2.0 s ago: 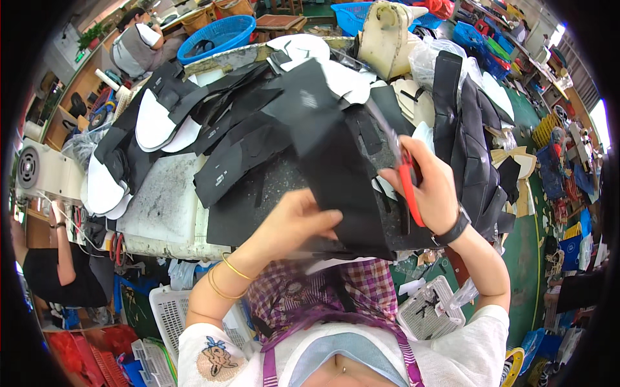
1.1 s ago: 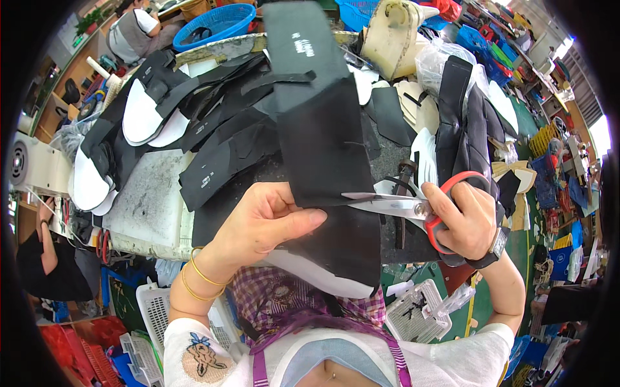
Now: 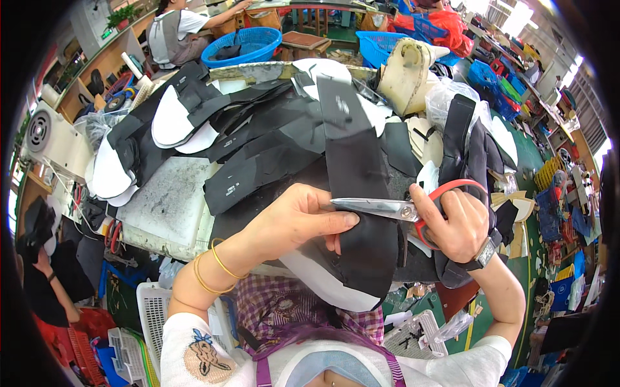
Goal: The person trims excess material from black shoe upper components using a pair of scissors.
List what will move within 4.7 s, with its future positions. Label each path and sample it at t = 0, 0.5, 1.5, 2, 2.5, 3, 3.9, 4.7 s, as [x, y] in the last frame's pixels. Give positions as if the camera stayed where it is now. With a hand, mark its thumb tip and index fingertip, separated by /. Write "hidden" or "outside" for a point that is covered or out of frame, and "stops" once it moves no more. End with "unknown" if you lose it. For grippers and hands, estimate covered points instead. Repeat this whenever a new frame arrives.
red-handled scissors: [412, 211] [414, 191] [374, 229] [378, 227] [391, 217] [509, 209] hidden [403, 205]
black shoe upper with white toe lining: [358, 184] [362, 191] [316, 157] [312, 151] [337, 148] [466, 207] [483, 184] [483, 184]
black shoe upper with white toe lining: [271, 160] [271, 160] hidden hidden hidden hidden [291, 142] [305, 197]
left hand: [353, 220]/[361, 223] [335, 202]/[344, 211] [309, 165]/[305, 133] [314, 180]/[314, 143] [344, 194]/[346, 157] [396, 148]/[399, 139] [301, 152]/[291, 129] [310, 198]/[312, 188]
right hand: [435, 212]/[415, 187] [379, 222]/[382, 188] [361, 242]/[355, 214] [368, 237]/[360, 216] [379, 228]/[371, 198] [481, 242]/[494, 193] unknown

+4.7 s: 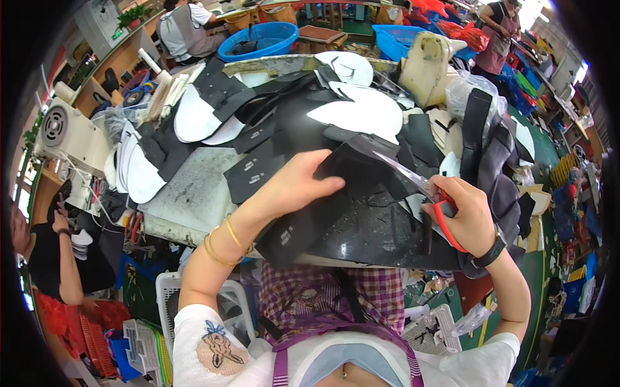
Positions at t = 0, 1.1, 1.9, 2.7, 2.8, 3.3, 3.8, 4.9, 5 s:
red-handled scissors: [429, 192] [425, 206] [445, 156] [476, 227] [476, 226] [471, 234] [456, 222] [454, 204] [439, 197]
black shoe upper with white toe lining: [334, 184] [355, 207] [394, 198] [415, 190] [415, 188] [418, 192] [421, 201] [419, 205] [418, 211]
left hand: [340, 184]/[341, 175] [352, 225]/[362, 206] [382, 224]/[392, 202] [403, 222]/[406, 200] [403, 223]/[407, 200] [408, 227]/[411, 209] [410, 227]/[415, 218] [404, 235]/[406, 215] [408, 240]/[412, 215]
right hand: [438, 208]/[434, 182] [438, 216]/[427, 192] [420, 175]/[427, 156] [484, 246]/[486, 210] [486, 243]/[487, 207] [482, 248]/[481, 216] [474, 229]/[467, 205] [426, 225]/[441, 186] [413, 223]/[432, 181]

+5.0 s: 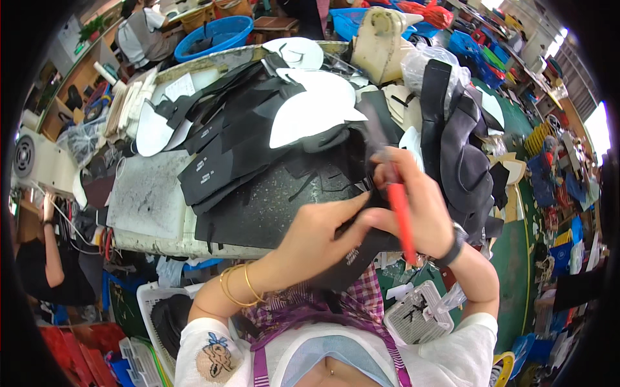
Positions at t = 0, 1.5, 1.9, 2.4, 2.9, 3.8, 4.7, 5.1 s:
red-handled scissors: [391, 176] [356, 224] [352, 204] [546, 130] [486, 168] [382, 181] [374, 182] [376, 160]
black shoe upper with white toe lining: [368, 193] [285, 181] [305, 172] [524, 95] [458, 139] stops
black shoe upper with white toe lining: [240, 153] [240, 153] [240, 153] [254, 143] [266, 135] [284, 174] [302, 192] [320, 182]
left hand: [363, 226]/[365, 199] [288, 192]/[280, 135] [314, 199]/[293, 126] [548, 47]/[532, 27] [250, 159]/[247, 134] [275, 182]/[282, 162] [301, 195]/[313, 175] [320, 188]/[324, 159]
right hand: [365, 207]/[382, 161] [348, 237]/[341, 219] [348, 220]/[343, 210] [520, 121]/[529, 107] [479, 160]/[489, 150] [400, 194]/[387, 168] [378, 198]/[376, 166] [358, 191]/[365, 176]

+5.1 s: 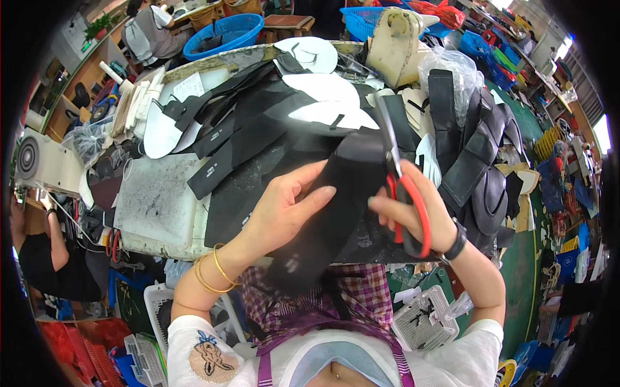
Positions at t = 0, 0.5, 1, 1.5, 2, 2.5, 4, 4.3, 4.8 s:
red-handled scissors: [395, 172] [440, 222] [462, 217] [447, 216] [431, 206] [425, 171] [394, 228] [389, 217] [485, 102]
black shoe upper with white toe lining: [339, 198] [372, 174] [418, 172] [409, 177] [399, 178] [421, 195] [338, 168] [335, 169] [473, 73]
left hand: [337, 201]/[342, 169] [362, 203]/[366, 173] [394, 204]/[397, 178] [395, 213]/[403, 192] [390, 217]/[398, 206] [386, 271]/[390, 197] [334, 185]/[328, 149] [338, 190]/[333, 154] [476, 68]/[470, 34]
right hand: [377, 204]/[383, 187] [453, 244]/[451, 205] [474, 237]/[476, 199] [464, 229]/[455, 199] [451, 215]/[440, 189] [403, 204]/[406, 176] [387, 241]/[378, 221] [383, 230]/[372, 209] [454, 120]/[471, 84]

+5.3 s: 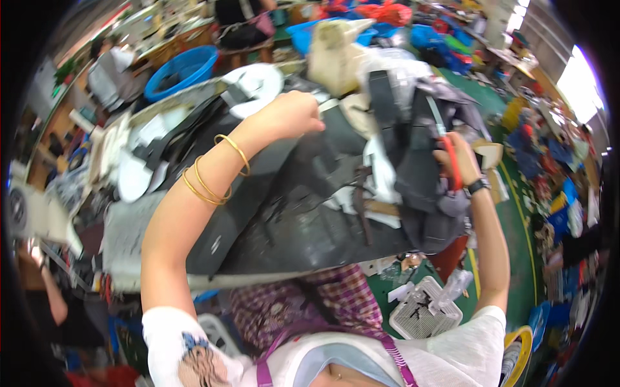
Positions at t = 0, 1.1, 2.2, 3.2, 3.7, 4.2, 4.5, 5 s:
red-handled scissors: [446, 141] [342, 199] [333, 164] [386, 206] [372, 203] [336, 186] [366, 170] [357, 183]
black shoe upper with white toe lining: [423, 160] [415, 149] stops
black shoe upper with white toe lining: [247, 198] [252, 227] [292, 208] [307, 186] [318, 190] [319, 187] [310, 217] [327, 189]
left hand: [319, 128]/[309, 125] [264, 221]/[271, 209] [295, 217]/[301, 186] [313, 217]/[317, 197] [326, 228]/[331, 214] [336, 237]/[322, 220] [280, 199]/[334, 209] [289, 191]/[316, 186]
right hand: [437, 153]/[442, 140] [363, 210]/[343, 187] [314, 190]/[317, 172] [409, 215]/[390, 188] [393, 204]/[374, 181] [317, 223]/[327, 171] [341, 205]/[338, 174] [339, 217]/[340, 176]

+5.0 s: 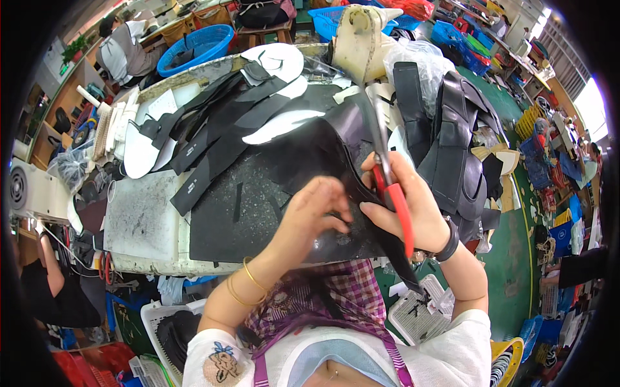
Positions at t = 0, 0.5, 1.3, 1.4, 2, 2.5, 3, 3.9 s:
red-handled scissors: [387, 176] [365, 211] [358, 227] [355, 222] [353, 219] [350, 215] [353, 201] [456, 158]
black shoe upper with white toe lining: [354, 179] [302, 202] [280, 185] [278, 185] [272, 184] [267, 179] [279, 175] [434, 106]
left hand: [313, 178]/[340, 174] [270, 178]/[268, 117] [284, 189]/[259, 115] [285, 191]/[262, 116] [281, 190]/[252, 113] [283, 193]/[256, 113] [294, 191]/[267, 108] [441, 69]/[429, 50]
right hand: [364, 211]/[369, 166] [361, 227]/[344, 214] [356, 250]/[344, 227] [357, 246]/[345, 220] [354, 243]/[337, 212] [351, 237]/[336, 211] [347, 225]/[335, 200] [452, 179]/[431, 144]

